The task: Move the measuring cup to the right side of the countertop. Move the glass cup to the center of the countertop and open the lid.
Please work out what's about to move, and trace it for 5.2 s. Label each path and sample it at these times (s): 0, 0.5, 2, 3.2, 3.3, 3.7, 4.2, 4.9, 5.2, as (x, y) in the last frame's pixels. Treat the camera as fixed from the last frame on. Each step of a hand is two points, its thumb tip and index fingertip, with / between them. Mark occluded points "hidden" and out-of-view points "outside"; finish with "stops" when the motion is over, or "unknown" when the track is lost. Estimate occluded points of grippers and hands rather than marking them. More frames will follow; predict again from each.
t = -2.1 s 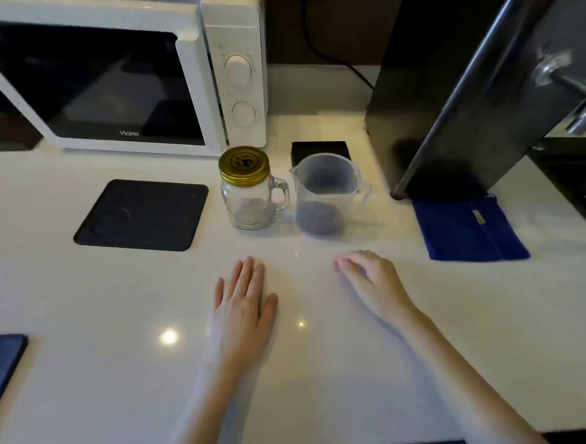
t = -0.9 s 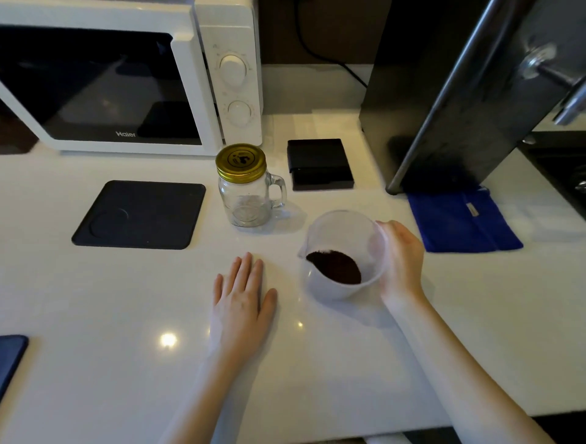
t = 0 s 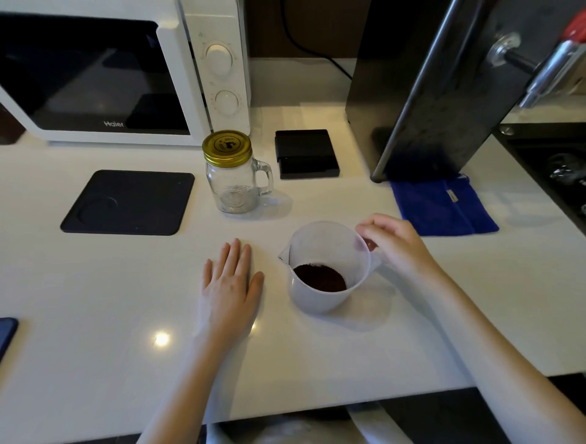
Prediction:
glass jar mug with handle: (233, 181) (233, 181) (234, 192) (226, 256) (230, 258) (228, 261) (230, 250) stops
gold metal jar lid: (227, 147) (227, 147) (229, 157) (225, 227) (227, 227) (223, 227) (259, 180) (276, 221) (278, 222)
left hand: (257, 270)/(245, 240) (256, 270)/(244, 238) (243, 212)/(226, 183) (245, 280)/(226, 233) (243, 283)/(216, 230) (244, 284)/(222, 238) (245, 285)/(217, 239) stops
right hand: (356, 230)/(359, 245) (284, 186)/(277, 167) (258, 181)/(258, 176) (255, 222)/(261, 234) (247, 201)/(248, 209) (212, 260)/(190, 202) (255, 198)/(243, 158) (281, 245)/(271, 203) (259, 203)/(248, 195)

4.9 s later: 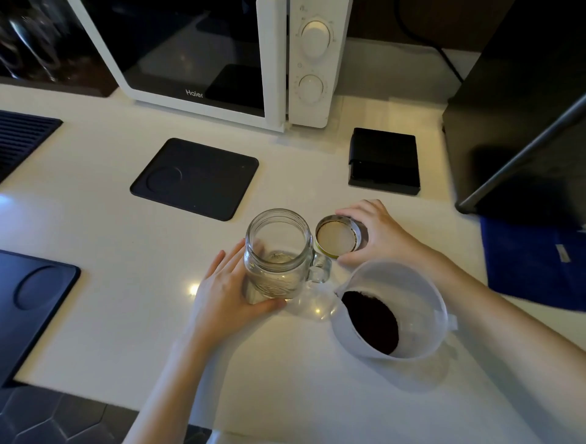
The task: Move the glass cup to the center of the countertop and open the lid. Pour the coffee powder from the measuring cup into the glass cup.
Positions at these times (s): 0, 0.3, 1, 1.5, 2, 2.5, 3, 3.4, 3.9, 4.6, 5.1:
translucent plastic measuring cup: (391, 311) (391, 311) (391, 311) (391, 311) (391, 311) (391, 311) (387, 311) (385, 285) (386, 276) (408, 206) (406, 194)
glass jar mug with handle: (278, 256) (280, 257) (280, 257) (276, 244) (281, 245) (296, 243) (294, 241) (294, 241) (296, 243) (305, 250) (323, 257)
left hand: (286, 299)/(266, 239) (286, 299)/(268, 240) (317, 290)/(255, 239) (257, 271)/(252, 254) (263, 280)/(262, 270) (260, 258)/(269, 252) (261, 261)/(267, 254) (262, 262)/(269, 254) (266, 261)/(270, 255) (268, 223)/(269, 262) (308, 220)/(296, 265)
right hand: (335, 264)/(333, 211) (322, 214)/(312, 201) (268, 202)/(254, 226) (297, 214)/(301, 224) (298, 219)/(291, 219) (362, 216)/(355, 219) (452, 303)/(435, 327) (446, 259)/(458, 301) (440, 233)/(447, 275) (481, 150)/(467, 187) (424, 133)/(437, 166)

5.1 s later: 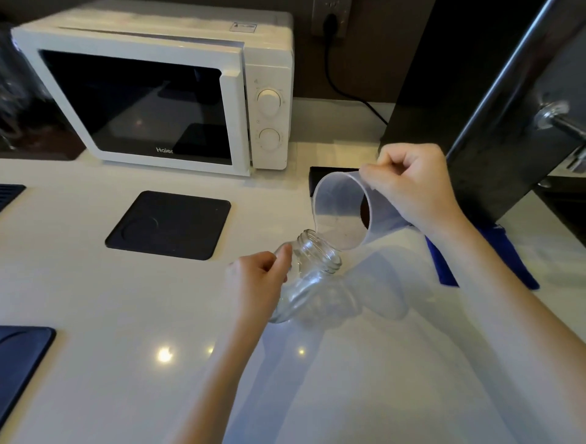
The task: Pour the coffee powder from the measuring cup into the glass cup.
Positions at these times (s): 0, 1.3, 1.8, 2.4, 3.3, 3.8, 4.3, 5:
translucent plastic measuring cup: (357, 209) (343, 219) (333, 217) (324, 216) stops
left hand: (284, 243)/(280, 284) (281, 237)/(271, 275) (271, 241)/(269, 278) (267, 245)/(266, 283) (272, 250)/(268, 285) (274, 249)/(269, 286) (276, 248)/(271, 286) (279, 249)/(276, 285)
right hand: (361, 164)/(375, 186) (327, 178)/(344, 193) (318, 177)/(336, 190) (306, 180)/(324, 192) (306, 180)/(321, 194) (309, 185)/(324, 196) (302, 182)/(317, 192) (306, 181)/(322, 192)

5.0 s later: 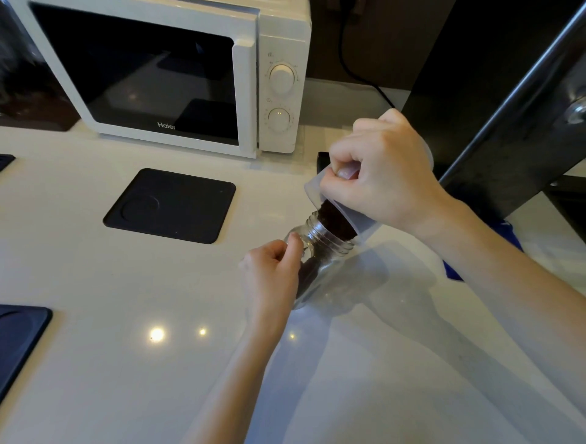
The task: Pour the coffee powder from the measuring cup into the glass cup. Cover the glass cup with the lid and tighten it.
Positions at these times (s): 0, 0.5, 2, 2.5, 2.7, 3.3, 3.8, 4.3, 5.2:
translucent plastic measuring cup: (355, 203) (359, 205) (360, 202) (354, 197) (353, 192) (360, 196) (384, 211) (383, 247) (379, 248)
glass jar mug with handle: (316, 259) (317, 259) (315, 258) (315, 257) (316, 256) (318, 258) (306, 266) (283, 268) (299, 262)
left hand: (292, 236)/(287, 273) (292, 236)/(287, 273) (293, 236)/(287, 272) (292, 234)/(286, 269) (293, 232)/(286, 269) (296, 236)/(287, 272) (274, 245)/(264, 281) (249, 252)/(255, 265) (271, 280)/(263, 253)
right hand: (330, 165)/(349, 178) (331, 163)/(353, 177) (330, 164)/(354, 181) (333, 167)/(356, 185) (336, 168)/(360, 189) (359, 168)/(381, 185) (410, 188)/(408, 199) (408, 233)/(418, 240) (388, 192)/(381, 201)

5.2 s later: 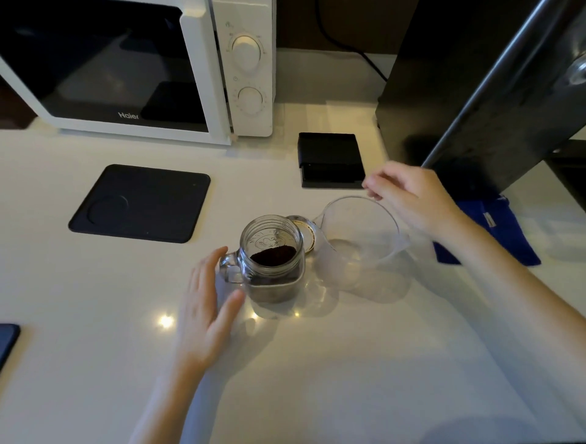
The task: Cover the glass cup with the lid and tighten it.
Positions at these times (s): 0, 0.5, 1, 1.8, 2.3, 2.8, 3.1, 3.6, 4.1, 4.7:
gold metal jar lid: (303, 234) (303, 234) (301, 225) (252, 230) (247, 254) (253, 253) (251, 253) (249, 257) (244, 261) (251, 255)
left hand: (240, 284)/(236, 252) (260, 302)/(231, 258) (259, 302)/(234, 259) (274, 295)/(223, 217) (284, 283)/(254, 229) stops
right hand: (366, 178)/(358, 188) (278, 224)/(296, 218) (281, 230)/(299, 227) (278, 254)/(297, 214) (272, 275)/(268, 216) (263, 280)/(260, 203) (258, 272)/(303, 234) (261, 261)/(273, 231) (258, 255)/(287, 220) (247, 276)/(259, 222)

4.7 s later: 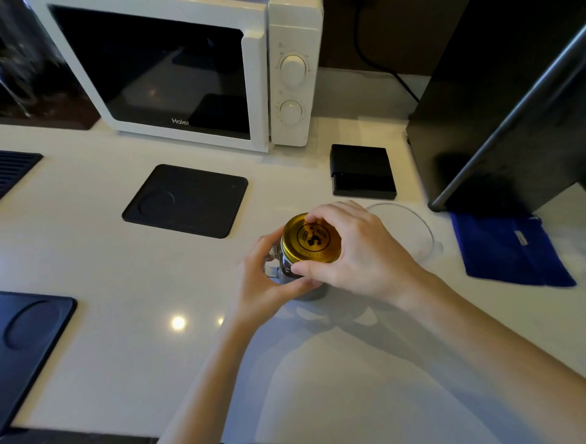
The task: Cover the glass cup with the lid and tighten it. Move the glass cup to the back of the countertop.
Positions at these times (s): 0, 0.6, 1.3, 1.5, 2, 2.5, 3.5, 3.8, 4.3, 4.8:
glass jar mug with handle: (306, 265) (297, 269) (300, 267) (300, 259) (298, 258) (299, 260) (292, 259) (300, 232) (313, 193) (314, 187)
gold metal jar lid: (311, 239) (299, 241) (304, 240) (302, 232) (300, 230) (301, 231) (294, 232) (303, 202) (318, 161) (319, 155)
left hand: (322, 275)/(297, 228) (310, 280)/(281, 228) (282, 284)/(288, 292) (309, 284)/(314, 291) (266, 264)/(272, 221) (278, 267)/(281, 235) (305, 284)/(279, 223) (305, 250)/(291, 197) (321, 206)/(305, 162) (324, 198)/(303, 153)
right hand: (291, 267)/(302, 219) (303, 295)/(318, 260) (314, 297)/(326, 262) (324, 296)/(322, 267) (316, 299)/(322, 269) (316, 296)/(325, 266) (329, 294)/(331, 259) (321, 303)/(314, 280) stops

